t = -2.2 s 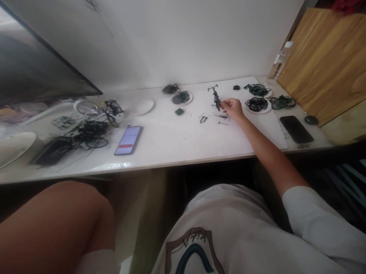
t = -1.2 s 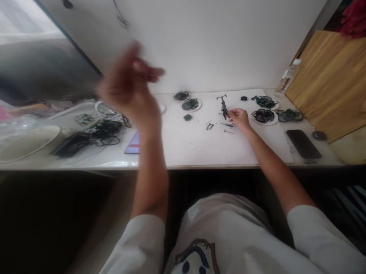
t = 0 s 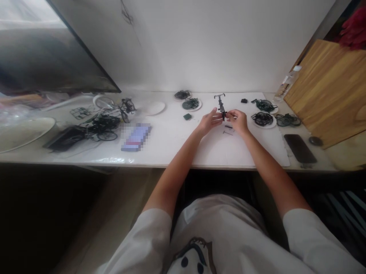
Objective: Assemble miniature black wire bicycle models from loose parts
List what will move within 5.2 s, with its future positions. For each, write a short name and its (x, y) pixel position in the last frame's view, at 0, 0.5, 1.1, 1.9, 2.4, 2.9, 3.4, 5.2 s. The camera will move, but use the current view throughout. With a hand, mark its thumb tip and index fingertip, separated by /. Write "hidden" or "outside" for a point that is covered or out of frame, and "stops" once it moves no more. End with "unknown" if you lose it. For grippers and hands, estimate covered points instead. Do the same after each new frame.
miniature black bicycle model: (222, 108) (218, 109) (217, 109) (216, 109) (215, 108) (213, 110) (214, 110) (217, 111)
left hand: (216, 107)/(221, 115) (220, 112)/(217, 111) (221, 117)/(220, 110) (219, 119)/(219, 109) (219, 120)/(219, 108) (220, 122)/(218, 109) (221, 123)/(219, 109) unknown

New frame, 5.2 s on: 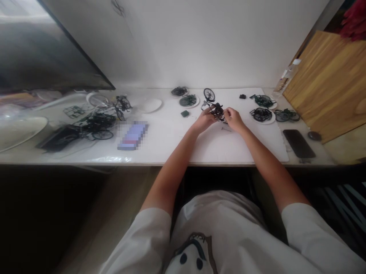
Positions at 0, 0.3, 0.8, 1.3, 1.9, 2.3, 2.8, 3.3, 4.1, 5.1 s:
miniature black bicycle model: (214, 107) (215, 106) (214, 109) (216, 108) (218, 106) (218, 105) (215, 104) (214, 101) (212, 100) (202, 102)
right hand: (222, 109)/(225, 115) (223, 107)/(226, 115) (221, 108)/(226, 116) (220, 109)/(224, 113) (221, 108)/(224, 113) (220, 108)/(224, 114) (222, 105)/(222, 114) (218, 110)/(219, 115) (220, 109)/(220, 113) (220, 120)/(220, 120)

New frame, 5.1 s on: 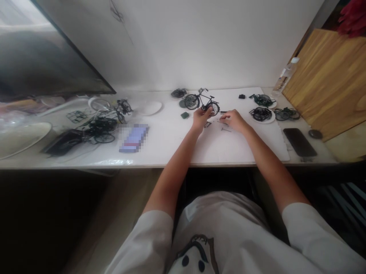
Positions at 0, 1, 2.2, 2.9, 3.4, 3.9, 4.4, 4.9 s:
right hand: (220, 120)/(220, 121) (221, 123)/(221, 121) (222, 121)/(221, 122) (232, 124)/(232, 120) (234, 121)/(232, 119) (234, 122)/(235, 122) (234, 127)/(235, 125) (224, 117)/(225, 117)

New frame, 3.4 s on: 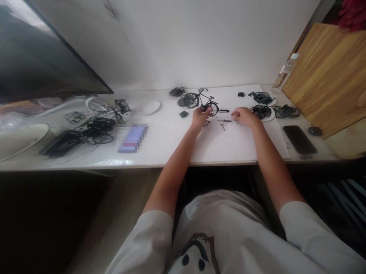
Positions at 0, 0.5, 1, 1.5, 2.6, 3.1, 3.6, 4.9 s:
left hand: (212, 107)/(210, 109) (212, 108)/(210, 109) (212, 108)/(210, 110) (213, 108)/(211, 110) (217, 110)/(215, 110) (217, 110)/(215, 110) (218, 112)/(215, 112) (219, 114)/(216, 112)
right hand: (234, 119)/(232, 117) (233, 120)/(235, 120) (234, 125)/(235, 124) (224, 115)/(225, 115) (219, 111)/(229, 110) stops

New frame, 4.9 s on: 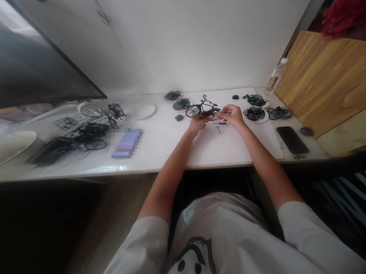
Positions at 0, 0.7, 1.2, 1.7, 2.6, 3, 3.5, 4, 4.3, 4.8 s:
left hand: (214, 117)/(211, 114) (215, 117)/(211, 116) (216, 116)/(212, 117) (212, 115)/(209, 116) (207, 111)/(203, 112) (206, 112)/(203, 113) (206, 113)/(203, 113) (206, 113)/(203, 113) (209, 116)/(207, 113) (211, 117)/(209, 114)
right hand: (213, 112)/(223, 112) (213, 113)/(223, 113) (213, 114)/(222, 114) (215, 111)/(220, 113) (213, 124)/(209, 125) (214, 124)/(211, 124) (213, 125)/(212, 126) (216, 120)/(214, 122) (214, 114)/(215, 116) (214, 114)/(215, 116)

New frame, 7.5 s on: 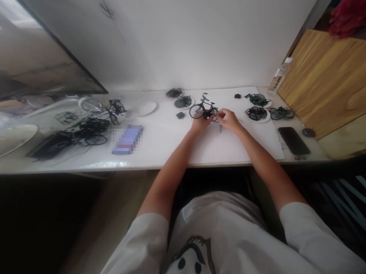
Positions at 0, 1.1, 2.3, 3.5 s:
right hand: (216, 117)/(217, 117) (215, 135)/(216, 134) (217, 114)/(218, 114) (214, 112)/(217, 117)

